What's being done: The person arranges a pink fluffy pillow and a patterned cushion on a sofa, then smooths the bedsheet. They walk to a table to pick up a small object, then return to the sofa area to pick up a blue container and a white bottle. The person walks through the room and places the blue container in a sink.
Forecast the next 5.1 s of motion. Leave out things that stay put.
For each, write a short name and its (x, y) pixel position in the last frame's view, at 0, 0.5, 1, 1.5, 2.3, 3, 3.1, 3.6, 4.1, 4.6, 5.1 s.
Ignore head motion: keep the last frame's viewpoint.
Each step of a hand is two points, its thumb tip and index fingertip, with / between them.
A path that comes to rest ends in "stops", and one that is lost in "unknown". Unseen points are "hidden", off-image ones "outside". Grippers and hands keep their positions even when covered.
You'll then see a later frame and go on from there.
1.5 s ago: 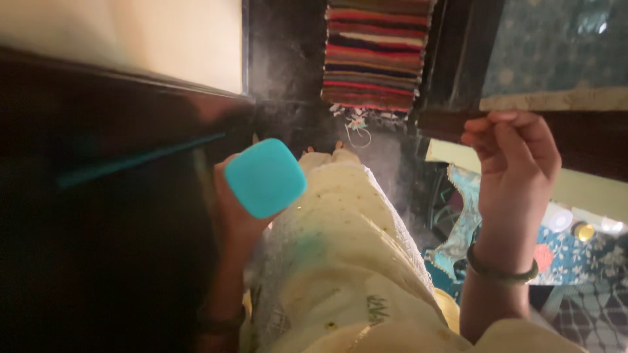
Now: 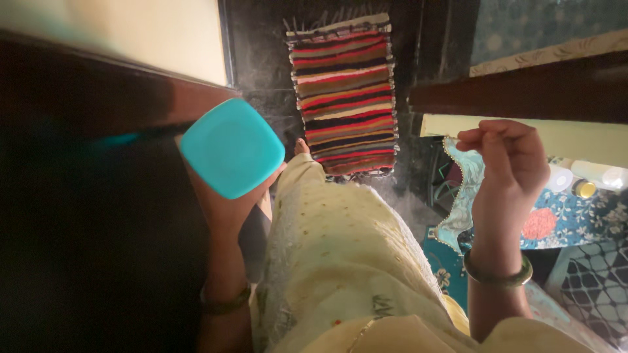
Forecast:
blue container with turquoise lid: (233, 149) (311, 262) (389, 291) (441, 283) (301, 131) outside outside outside outside outside outside
left hand: (279, 164)/(225, 129) (359, 266)/(333, 252) (416, 297)/(394, 280) (465, 301)/(452, 282) (347, 143)/(297, 109) outside outside outside outside outside outside
right hand: (492, 133)/(488, 127) (518, 248)/(512, 243) (551, 288)/(548, 282) (592, 301)/(591, 296) (516, 103)/(504, 97) outside outside outside outside outside outside

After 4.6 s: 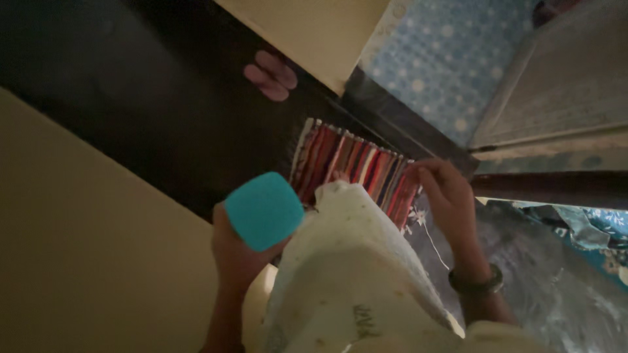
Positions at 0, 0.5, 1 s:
blue container with turquoise lid: (264, 211) (275, 217) (267, 201)
left hand: (284, 229)/(242, 198) (291, 231)/(258, 189) (275, 218)/(243, 177)
right hand: (424, 174)/(415, 171) (415, 175)/(408, 171) (388, 173)/(382, 168)

